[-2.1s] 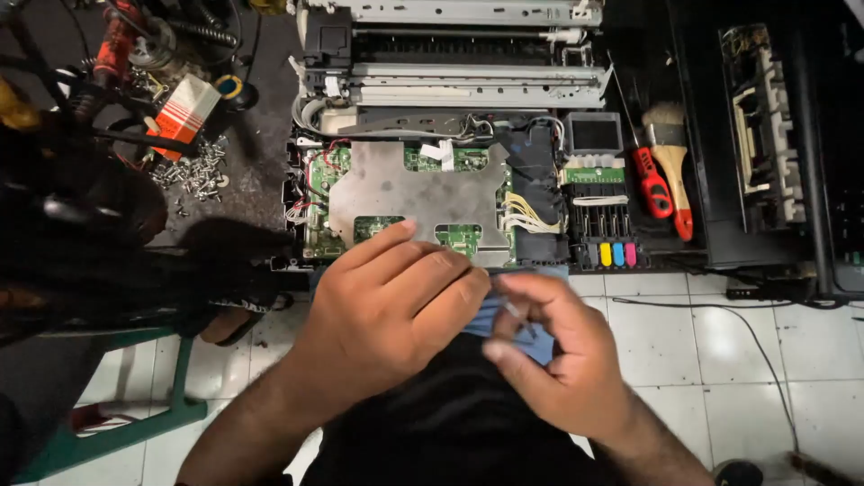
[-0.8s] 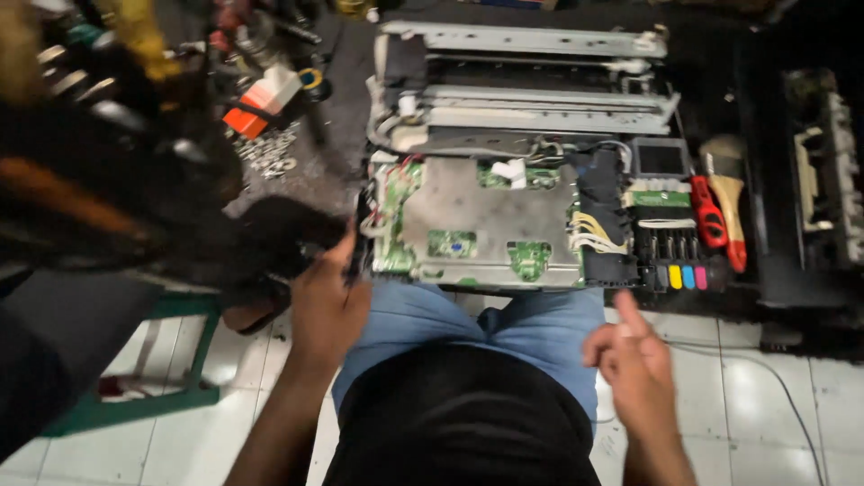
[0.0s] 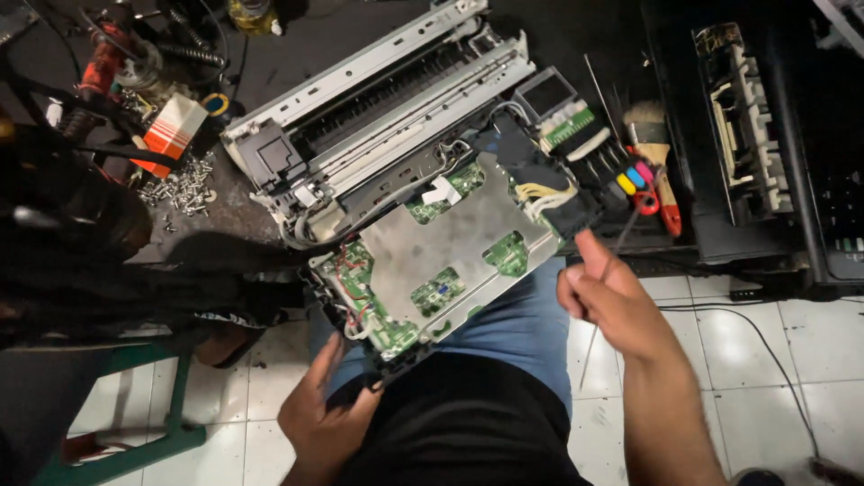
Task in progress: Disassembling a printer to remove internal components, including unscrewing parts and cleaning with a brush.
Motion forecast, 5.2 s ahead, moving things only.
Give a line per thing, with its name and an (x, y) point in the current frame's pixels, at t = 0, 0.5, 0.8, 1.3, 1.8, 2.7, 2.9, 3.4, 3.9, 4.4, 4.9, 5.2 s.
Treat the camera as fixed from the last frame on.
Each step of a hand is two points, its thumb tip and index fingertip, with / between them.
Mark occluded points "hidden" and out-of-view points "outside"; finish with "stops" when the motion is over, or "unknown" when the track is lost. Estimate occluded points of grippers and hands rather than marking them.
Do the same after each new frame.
thin translucent encoder strip: (603, 304) (617, 305) (629, 333) (530, 287) (451, 288) (405, 211) (390, 186) (391, 175) (387, 169) (432, 192) (464, 208) (477, 268)
black print head carriage: (271, 155) (297, 183) stops
left hand: (371, 386)/(332, 336) (403, 380)/(408, 343) (382, 357)/(392, 337) (430, 330)/(413, 255) (390, 305)/(396, 284) (217, 177)/(211, 185) (231, 93)/(219, 106) (225, 101)/(227, 100) (223, 99)/(231, 102) (257, 121)/(250, 130) (290, 180)/(271, 145) (231, 361)/(213, 341)
right hand: (569, 273)/(552, 263) (605, 231)/(613, 185) (647, 253)/(607, 240) (570, 272)/(561, 291) (533, 272)/(532, 287) (531, 281)/(476, 258) (567, 265)/(523, 230) (579, 270)/(529, 246) (555, 306)/(508, 286) (563, 299)/(534, 285) (631, 245)/(614, 243) (602, 246)/(578, 237)

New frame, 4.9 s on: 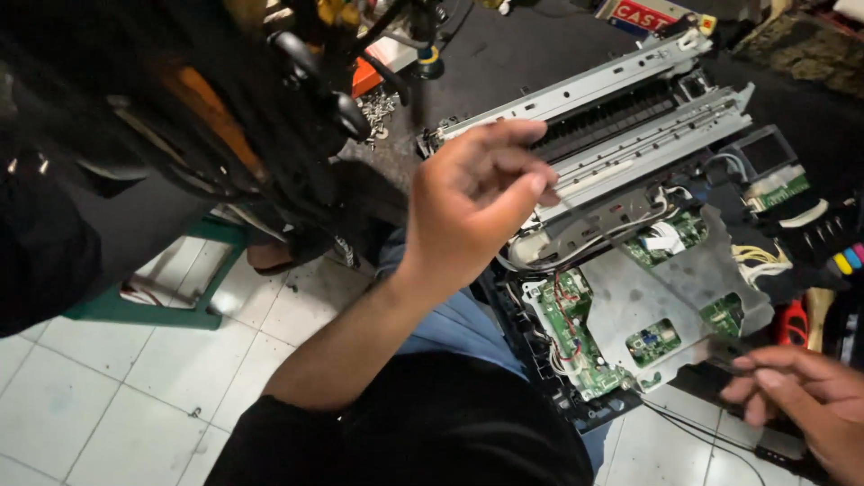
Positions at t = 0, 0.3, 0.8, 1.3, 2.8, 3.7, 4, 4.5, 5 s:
thin translucent encoder strip: (637, 263) (593, 317) (509, 295) (505, 254) hidden (506, 195) (508, 190) (600, 169) (612, 184)
left hand: (541, 174)/(544, 134) (404, 309)/(406, 287) (507, 340)/(506, 301) (472, 257)/(472, 255) (435, 213)/(413, 244) (467, 203)/(470, 209) (456, 203)/(481, 192) (430, 223)/(426, 197) (450, 233)/(448, 209)
right hand: (763, 372)/(739, 360) (751, 364)/(725, 342) (542, 321)/(518, 307) (532, 305)/(520, 225) (616, 273)/(616, 202) (534, 194)/(525, 174) (542, 197)/(541, 187) (705, 115)/(700, 106) (756, 149)/(760, 150)

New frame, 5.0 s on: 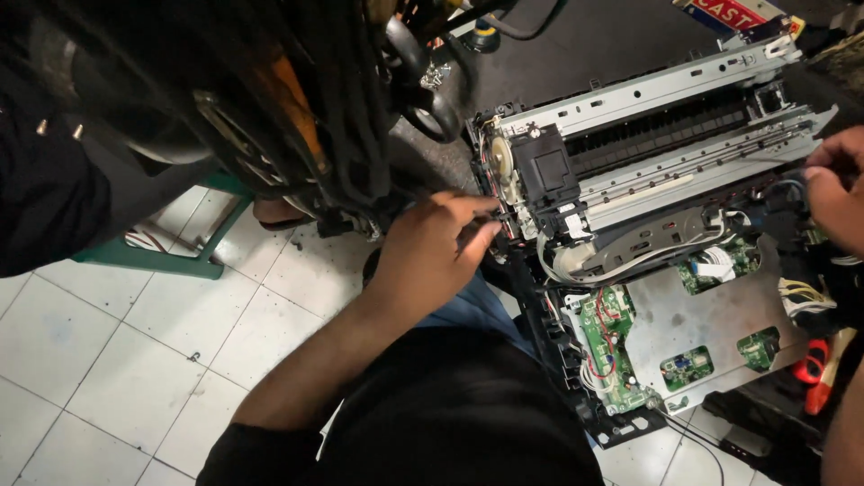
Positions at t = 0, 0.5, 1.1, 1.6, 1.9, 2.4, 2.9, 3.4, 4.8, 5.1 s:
thin translucent encoder strip: (661, 189) (642, 180) (528, 196) (530, 199) (533, 197) (532, 199) (535, 196) (460, 267) (545, 227) (530, 199)
left hand: (497, 229)/(495, 201) (521, 208)/(524, 193) (517, 201)/(526, 178) (514, 205)/(522, 196) (525, 200)/(530, 189) (517, 204)/(520, 194) (516, 203)/(517, 201) (376, 306)/(378, 305) (521, 224)/(524, 219) (521, 202)/(522, 198)
right hand: (810, 166)/(814, 168) (757, 188)/(776, 146) (541, 207)/(542, 189) (552, 212)/(545, 188) (548, 219)/(543, 197) (551, 211)/(549, 195) (557, 210)/(549, 185) (556, 227)/(533, 190) (570, 266)/(558, 207) (551, 213)/(536, 184)

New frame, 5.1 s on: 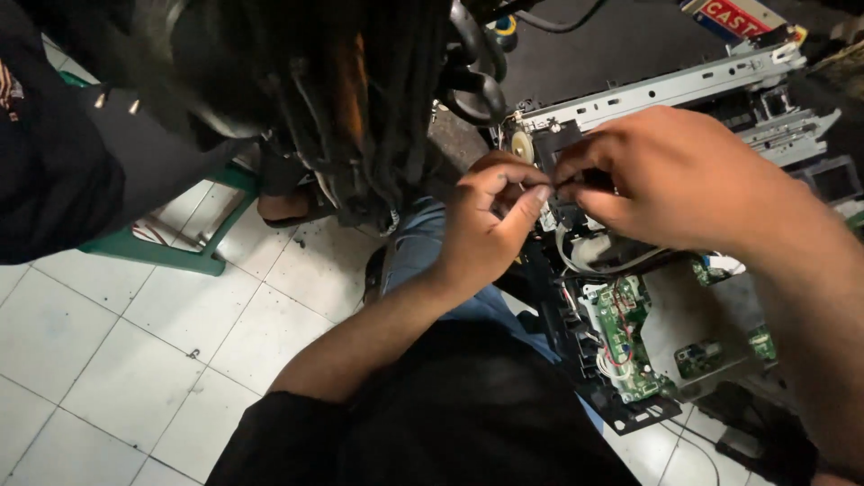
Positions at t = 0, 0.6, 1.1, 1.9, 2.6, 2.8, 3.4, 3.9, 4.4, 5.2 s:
thin translucent encoder strip: (555, 188) (545, 187) (545, 197) hidden hidden hidden hidden (565, 196) (626, 180) (680, 166)
black print head carriage: (556, 146) (556, 146) (556, 146) (556, 146) (556, 146) (556, 146) (556, 146) (556, 146) (556, 146) (631, 150)
left hand: (546, 190)/(547, 187) (535, 193)/(543, 185) (546, 207)/(542, 193) (547, 200)/(536, 198) (546, 203)/(539, 196) (544, 205)/(534, 201) (550, 201)/(538, 204) (555, 211)/(556, 190) (574, 205)/(565, 187) (586, 156)/(574, 170)
right hand: (576, 200)/(561, 173) (573, 182)/(584, 192) (561, 185)/(577, 180) (555, 191)/(570, 183) (553, 198)/(561, 203) (548, 199)/(574, 197) (556, 189)/(570, 200) (601, 203)/(619, 216) (687, 177)/(678, 186) (726, 165)/(729, 156)

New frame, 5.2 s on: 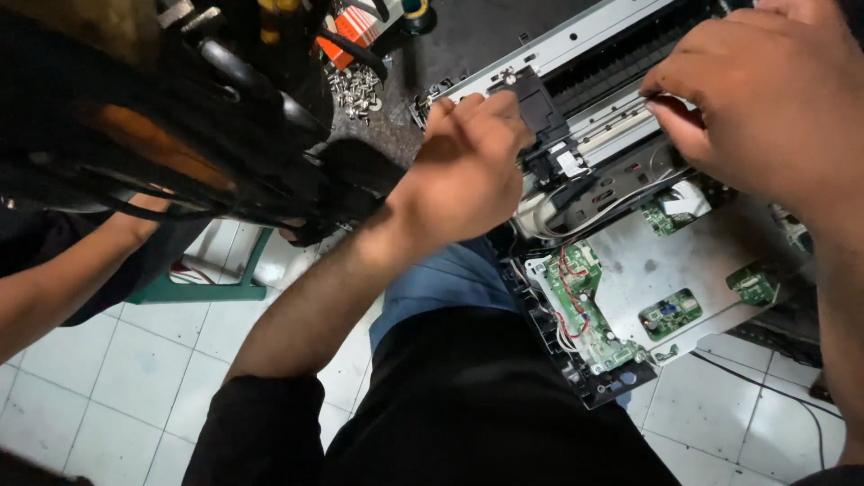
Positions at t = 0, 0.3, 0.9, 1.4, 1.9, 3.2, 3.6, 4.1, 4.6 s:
thin translucent encoder strip: (607, 111) (645, 90) (709, 75) (762, 105) (695, 141) (557, 163) (547, 163) (547, 162) (555, 155)
black print head carriage: (535, 111) (570, 95) (578, 86) (586, 79) stops
left hand: (474, 132)/(470, 149) (524, 152)/(550, 142) (724, 96)/(717, 50) (744, 124)/(738, 131) (579, 183)/(568, 191) (470, 189)/(457, 214) (466, 190)/(452, 211) (466, 190)/(454, 211) (474, 186)/(466, 194)
right hand: (655, 98)/(655, 88) (699, 79)/(692, 58) (724, 74)/(720, 69) (778, 124)/(761, 91) unknown

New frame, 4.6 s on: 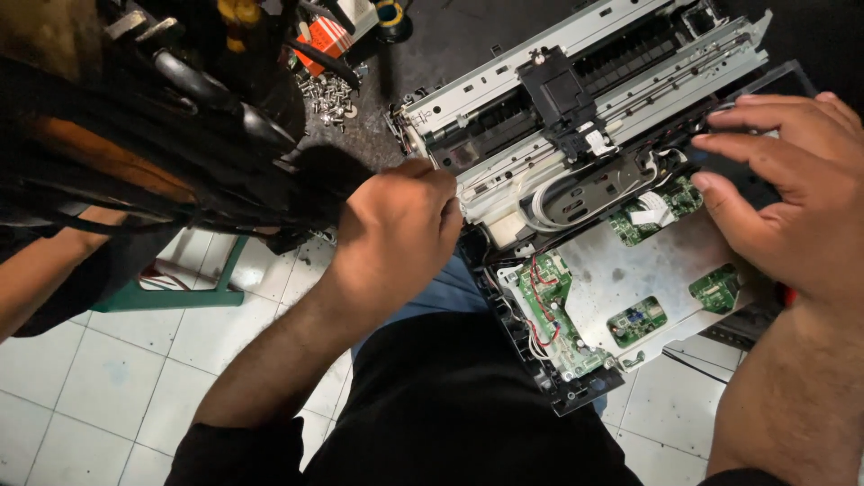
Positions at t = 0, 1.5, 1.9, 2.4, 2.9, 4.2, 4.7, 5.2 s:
thin translucent encoder strip: (527, 169) (615, 96) (624, 90) (624, 87) (601, 116) stops
left hand: (447, 198)/(440, 206) (459, 98)/(468, 75) (441, 135)/(444, 109) (531, 116)/(556, 81) (447, 210)/(443, 206) (451, 192)/(448, 187) stops
right hand: (692, 167)/(701, 141) (669, 78)/(666, 60) (721, 42)/(719, 23) (743, 14)/outside (756, 2)/outside (769, 2)/outside (766, 15)/outside (761, 36)/(795, 13)

